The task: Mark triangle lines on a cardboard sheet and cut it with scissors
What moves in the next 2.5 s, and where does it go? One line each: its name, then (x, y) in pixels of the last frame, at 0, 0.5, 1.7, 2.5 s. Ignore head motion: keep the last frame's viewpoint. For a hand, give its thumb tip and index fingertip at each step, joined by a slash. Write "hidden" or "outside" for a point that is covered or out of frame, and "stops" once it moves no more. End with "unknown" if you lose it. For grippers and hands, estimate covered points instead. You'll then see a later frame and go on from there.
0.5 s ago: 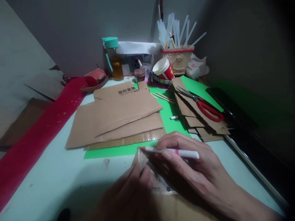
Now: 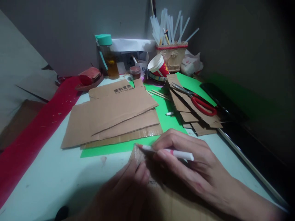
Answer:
white marker with red tip: (168, 153) (188, 160) (215, 174) (173, 151)
left hand: (133, 194)/(147, 174) (121, 191)/(144, 180) (132, 195)/(145, 180) (127, 189)/(143, 177)
right hand: (160, 148)/(158, 162) (175, 153)/(180, 173) (199, 165)/(200, 183) (167, 147)/(165, 162)

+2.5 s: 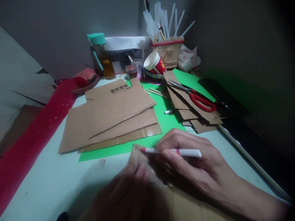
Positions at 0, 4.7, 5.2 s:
brown cardboard sheet: (168, 200) (120, 193) (118, 189)
clear triangle ruler: (144, 169) (150, 179) (149, 167)
white marker with red tip: (171, 152) (186, 148) (189, 138)
left hand: (128, 191)/(143, 178) (120, 205)/(139, 190) (134, 216)/(138, 191)
right hand: (165, 147)/(163, 163) (183, 168)/(177, 178) (183, 153)/(171, 153)

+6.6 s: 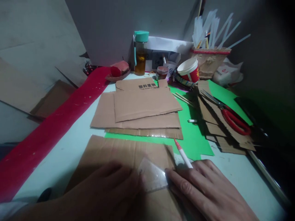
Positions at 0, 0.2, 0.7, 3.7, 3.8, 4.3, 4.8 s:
clear triangle ruler: (151, 177) (151, 175) (151, 177) hidden (154, 174) (154, 172) (157, 173)
white marker with red tip: (186, 160) (187, 160) (186, 158) (179, 150) (179, 150) (217, 171) (236, 184)
left hand: (134, 202)/(143, 189) (136, 191)/(146, 182) (138, 187)/(147, 180) unknown
right hand: (185, 198)/(166, 173) (188, 193)/(166, 175) (187, 194)/(166, 176) (173, 146)/(166, 157) (175, 145)/(168, 158) (204, 162)/(203, 183) (226, 175)/(224, 196)

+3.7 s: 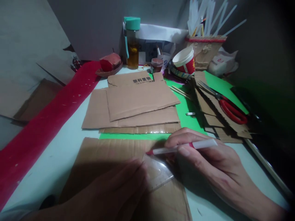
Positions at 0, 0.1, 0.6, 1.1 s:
white marker with red tip: (182, 147) (182, 148) (223, 166) (243, 177)
right hand: (175, 143)/(169, 157) (177, 142)/(170, 156) (209, 158)/(210, 180) (232, 168)/(231, 191)

